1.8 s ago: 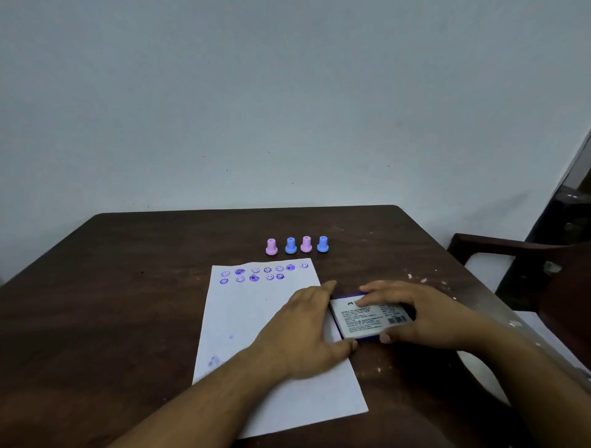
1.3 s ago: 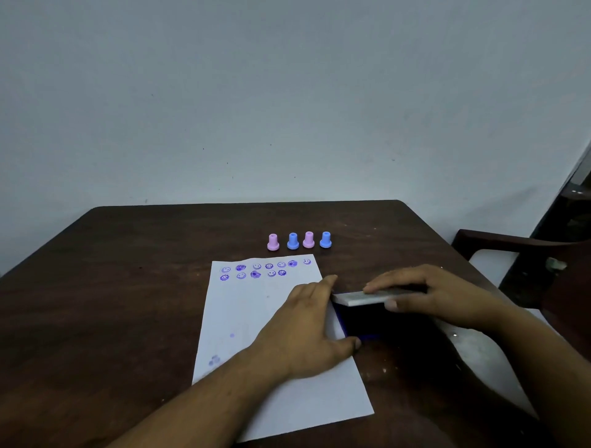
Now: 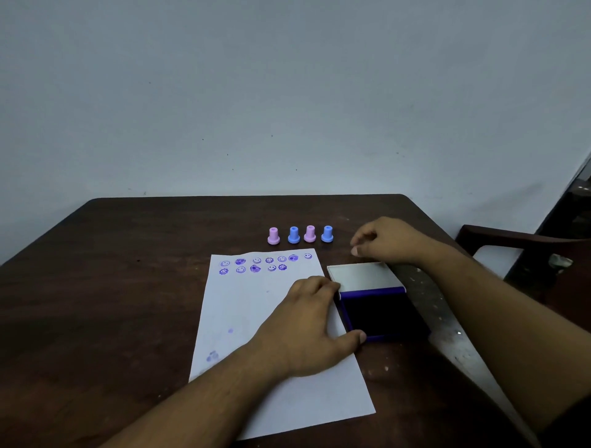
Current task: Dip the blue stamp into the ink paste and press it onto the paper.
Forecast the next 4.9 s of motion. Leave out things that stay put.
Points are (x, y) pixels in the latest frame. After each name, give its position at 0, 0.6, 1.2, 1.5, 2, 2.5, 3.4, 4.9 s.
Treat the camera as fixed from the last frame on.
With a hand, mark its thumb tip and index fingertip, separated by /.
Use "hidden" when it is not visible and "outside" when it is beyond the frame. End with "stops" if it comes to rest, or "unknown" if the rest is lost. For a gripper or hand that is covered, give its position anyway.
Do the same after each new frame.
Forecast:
small blue stamp: (327, 235) (325, 234) (373, 258) (393, 292) (377, 298) (370, 303) (359, 303) (332, 243)
left hand: (362, 329)/(339, 276) (363, 336)/(342, 274) (364, 336)/(341, 276) (365, 336)/(341, 277) (366, 337)/(342, 277) (368, 339)/(343, 279) (367, 339)/(343, 278) (353, 307)/(341, 275)
right hand: (354, 251)/(352, 250) (326, 241)/(320, 231) (379, 260)/(386, 254) (403, 299)/(406, 290) (384, 307)/(388, 296) (375, 309)/(376, 303) (356, 301)/(366, 305) (335, 241)/(342, 243)

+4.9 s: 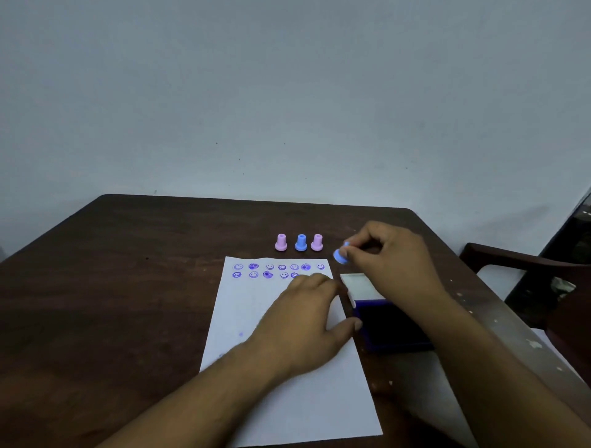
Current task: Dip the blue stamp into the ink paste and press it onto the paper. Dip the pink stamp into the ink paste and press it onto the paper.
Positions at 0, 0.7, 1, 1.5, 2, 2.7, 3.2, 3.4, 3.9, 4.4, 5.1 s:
small blue stamp: (343, 254) (311, 269) (310, 273) (309, 274) (309, 273) (311, 261) (340, 223) (337, 236) (335, 245) stops
small pink stamp: (317, 242) (317, 242) (317, 242) (317, 242) (317, 242) (317, 242) (317, 242) (317, 242) (317, 242) (316, 243) (337, 229)
left hand: (359, 318)/(349, 286) (335, 360)/(327, 302) stops
right hand: (344, 252)/(351, 254) (308, 265)/(316, 265) (305, 268)/(314, 268) (305, 270)/(312, 273) (305, 271)/(313, 274) (311, 262)/(317, 261) (341, 223)/(347, 220) (338, 236)/(342, 223) (333, 247)/(338, 233) (315, 243)/(320, 230) (337, 230)/(340, 227)

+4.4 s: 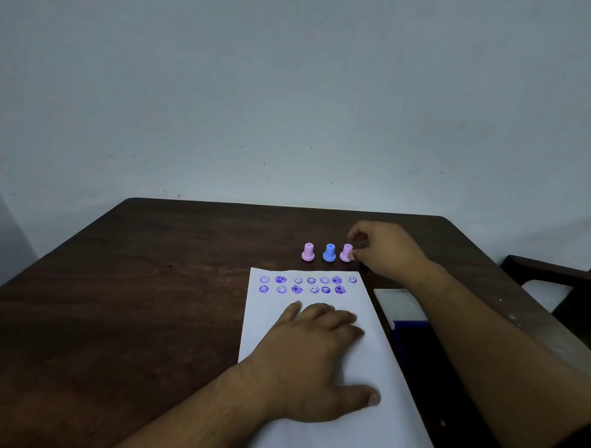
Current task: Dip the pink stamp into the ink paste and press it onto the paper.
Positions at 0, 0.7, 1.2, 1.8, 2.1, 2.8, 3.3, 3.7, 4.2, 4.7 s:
small pink stamp: (346, 253) (373, 241) (424, 333) (421, 338) (419, 338) (419, 325) (366, 281) (357, 286) stops
right hand: (346, 254)/(351, 239) (373, 241)/(377, 238) (416, 329)/(423, 325) (414, 335)/(417, 332) (415, 335)/(418, 335) (419, 324)/(417, 320) (364, 283)/(365, 272) (355, 286)/(361, 281) stops

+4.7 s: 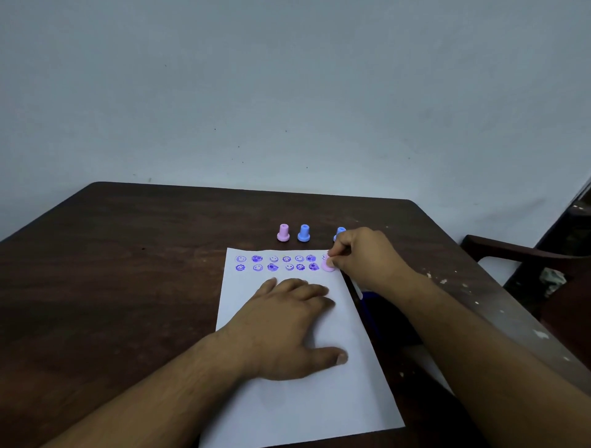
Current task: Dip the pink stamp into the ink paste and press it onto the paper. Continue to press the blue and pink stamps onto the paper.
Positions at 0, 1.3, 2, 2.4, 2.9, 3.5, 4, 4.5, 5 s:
small pink stamp: (329, 263) (327, 220) (321, 236) stops
small blue stamp: (304, 233) (304, 233) (304, 233) (304, 233) (303, 229) (384, 277) (385, 306) stops
left hand: (344, 352)/(334, 295) (343, 354)/(334, 295) (343, 353)/(334, 293) (343, 352)/(334, 293) (342, 342)/(332, 295) (280, 390)/(290, 314) (266, 412)/(264, 337) (256, 413)/(262, 352) (258, 421)/(267, 348)
right hand: (328, 264)/(333, 261) (331, 218)/(326, 211) (320, 240)/(320, 225) (320, 235)/(314, 218) (309, 227)/(303, 221) (387, 278)/(394, 275) (387, 309)/(390, 305) (381, 307)/(387, 310) (385, 309)/(385, 304)

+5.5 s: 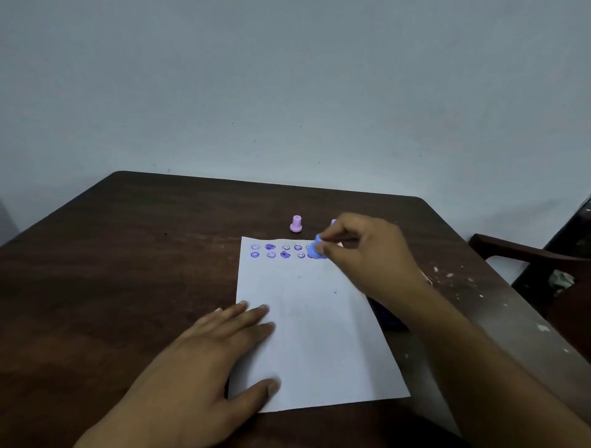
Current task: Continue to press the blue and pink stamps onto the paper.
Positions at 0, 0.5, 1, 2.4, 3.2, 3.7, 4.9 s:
small blue stamp: (316, 248) (255, 254) (252, 260) (320, 195) (312, 227) hidden (314, 226)
small pink stamp: (295, 224) (295, 224) (295, 224) (295, 224) (295, 224) (293, 224) (349, 219)
left hand: (279, 388)/(284, 319) (277, 385)/(282, 311) (273, 386)/(280, 312) (275, 386)/(280, 315) (273, 389)/(279, 322) (272, 374)/(274, 337) (273, 387)/(277, 319)
right hand: (318, 246)/(322, 245) (257, 250)/(260, 248) (255, 254)/(255, 254) (323, 193)/(320, 187) (310, 232)/(313, 220) (292, 220)/(291, 209) (351, 218)/(355, 216)

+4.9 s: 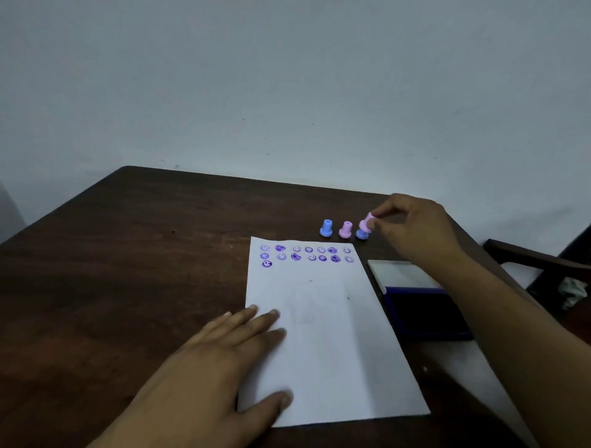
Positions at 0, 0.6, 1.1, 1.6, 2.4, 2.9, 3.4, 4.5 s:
small pink stamp: (368, 223) (420, 303) (419, 306) (414, 298) (284, 258) (282, 263) (283, 264) (316, 213)
right hand: (370, 222)/(374, 220) (416, 307)/(423, 301) (416, 309)/(417, 299) (413, 303)/(414, 294) (283, 252)/(290, 252) (282, 258)/(287, 260) (283, 259)/(290, 260) (321, 211)/(314, 207)

